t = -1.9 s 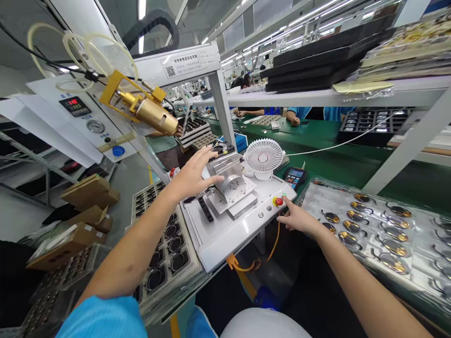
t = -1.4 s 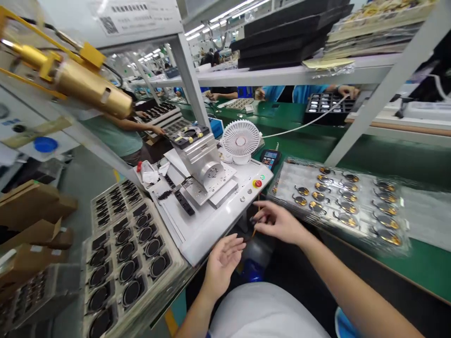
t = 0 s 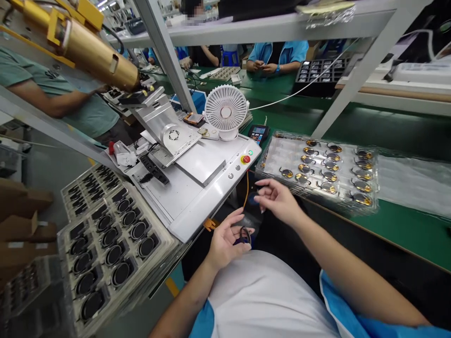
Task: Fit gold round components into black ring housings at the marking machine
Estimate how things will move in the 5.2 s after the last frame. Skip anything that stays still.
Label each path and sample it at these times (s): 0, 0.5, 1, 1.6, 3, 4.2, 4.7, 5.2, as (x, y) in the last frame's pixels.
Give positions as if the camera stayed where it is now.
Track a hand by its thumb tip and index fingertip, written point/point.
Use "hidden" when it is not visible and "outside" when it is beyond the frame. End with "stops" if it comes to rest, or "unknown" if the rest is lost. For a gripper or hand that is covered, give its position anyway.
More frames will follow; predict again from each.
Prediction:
black ring housing: (244, 237) (232, 245) (222, 239) (238, 243) (247, 238) (235, 234) stops
gold round component: (254, 195) (234, 217) (224, 217) (226, 211) (257, 213) (241, 230) stops
left hand: (249, 250)/(242, 218) (233, 261)/(233, 217) (220, 248)/(223, 215) (244, 257)/(225, 216) (250, 248)/(243, 218) (237, 248)/(227, 225) stops
right hand: (255, 197)/(256, 185) (241, 218)/(231, 220) (221, 162)/(224, 161) (232, 212)/(236, 214) (249, 214)/(252, 216) (233, 236)/(240, 225) (232, 235)/(239, 224) (227, 234)/(242, 233)

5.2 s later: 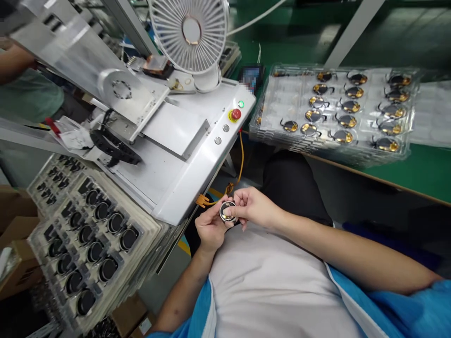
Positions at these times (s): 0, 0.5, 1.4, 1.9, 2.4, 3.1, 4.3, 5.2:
black ring housing: (228, 211) (202, 205) (211, 211) (204, 209) (224, 214) (239, 225) (253, 226) (248, 209)
gold round component: (228, 211) (202, 205) (210, 211) (204, 209) (225, 214) (240, 226) (254, 226) (248, 209)
clear protective film: hidden hidden (206, 128) (203, 145) (224, 176) (260, 188) (255, 191) (250, 188)
left hand: (232, 223)/(219, 203) (205, 212)/(197, 198) (221, 220)/(207, 202) (214, 220)/(200, 200) (232, 231)/(216, 186) (235, 243)/(244, 192) (258, 244)/(254, 199) (256, 225)/(237, 186)
right hand: (217, 215)/(237, 208) (195, 128)/(210, 134) (203, 123)/(204, 127) (193, 134)/(208, 138) (221, 174)/(229, 175) (262, 187)/(264, 189) (259, 189)/(266, 196) (260, 189)/(266, 189)

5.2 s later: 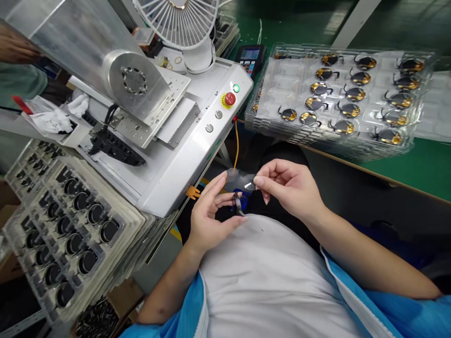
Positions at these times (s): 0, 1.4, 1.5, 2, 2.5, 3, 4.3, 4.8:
black ring housing: (238, 204) (236, 194) (237, 197) (280, 187) (427, 186) outside stops
gold round component: (238, 204) (236, 195) (236, 197) (282, 187) hidden hidden hidden outside
black ring with gold insert: outside outside outside outside outside outside (256, 182) (267, 182)
left hand: (246, 220)/(227, 179) (242, 202)/(235, 171) (246, 206)/(234, 171) (250, 198)/(244, 176) (251, 190)/(244, 176) (241, 187)/(235, 175) (255, 178)/(256, 178) (243, 173)/(236, 159)
right hand: (251, 181)/(258, 182) (240, 192)/(242, 190) (247, 191)/(243, 183) (292, 186)/(287, 184) unknown

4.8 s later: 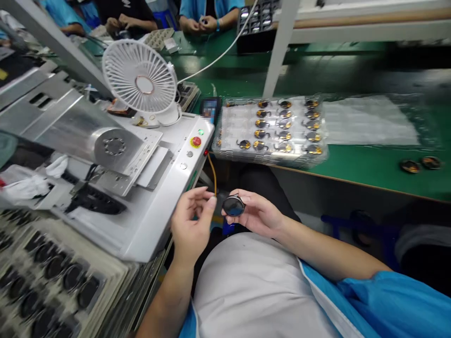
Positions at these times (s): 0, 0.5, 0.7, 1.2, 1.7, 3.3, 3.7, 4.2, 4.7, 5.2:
black ring with gold insert: (233, 205) (399, 162) hidden hidden hidden hidden hidden hidden hidden hidden
black ring housing: hidden hidden hidden outside outside (33, 69) (124, 156) (172, 201) (200, 228) (189, 235)
black ring housing: hidden hidden hidden hidden (19, 300) outside outside outside outside hidden
left hand: (211, 202)/(204, 192) (212, 219)/(207, 214) (207, 222)/(204, 218) (150, 271)/(151, 262) (27, 304)/(23, 293) outside (45, 143)/outside (162, 285)/(151, 245) (202, 245)/(199, 215) (192, 238)/(188, 222)
right hand: (244, 197)/(235, 198) (382, 151)/(389, 163) (403, 139)/(399, 151) (216, 227)/(210, 223) (220, 232)/(221, 232) (62, 95)/(69, 69) (191, 161)/(197, 140) unknown

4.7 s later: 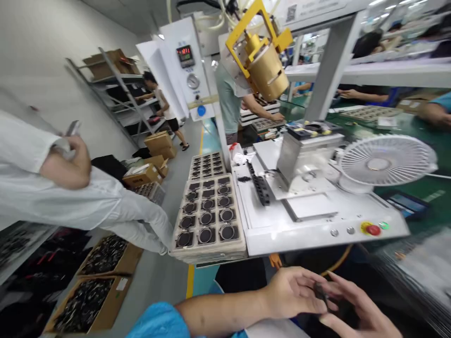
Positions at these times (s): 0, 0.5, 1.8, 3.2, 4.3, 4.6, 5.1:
black ring housing: (321, 294) (310, 285) (321, 305) (316, 302) (306, 310) (300, 280) (307, 284)
gold round component: hidden outside (325, 272) (314, 261) (327, 286) (322, 295) (298, 285)
left hand: (327, 315)/(323, 281) (315, 293)/(308, 271) (321, 324)/(320, 267) (313, 323)/(322, 272) outside/(325, 299) (309, 309)/(306, 270) (305, 308)/(300, 267)
right hand: (318, 309)/(325, 277) outside (341, 278)/(330, 269) (324, 265)/(314, 260) (325, 286)/(327, 290) (321, 285)/(325, 295) (307, 289)/(323, 288)

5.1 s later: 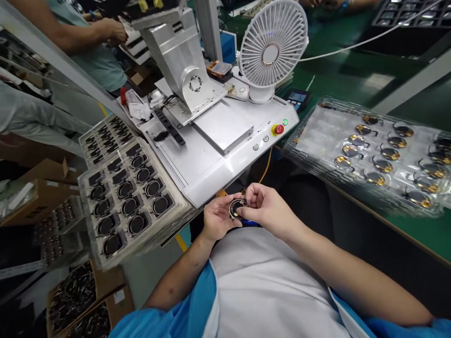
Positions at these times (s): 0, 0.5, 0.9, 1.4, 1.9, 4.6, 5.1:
black ring housing: (237, 208) (239, 209) (238, 209) (239, 209) (229, 199) hidden hidden
gold round component: (238, 208) (239, 209) (238, 209) (239, 209) (229, 199) hidden hidden
black ring housing: hidden hidden hidden hidden hidden (91, 198) (95, 68)
left hand: (242, 226)/(231, 198) (242, 226)/(231, 199) (241, 226)/(229, 199) (242, 221)/(231, 199) (235, 208)/(228, 191) (91, 197)/(95, 195) (100, 93)/(107, 102)
right hand: (237, 213)/(249, 202) (239, 211)/(247, 199) (239, 212)/(246, 199) (232, 212)/(248, 210) (244, 125)/(254, 131) unknown

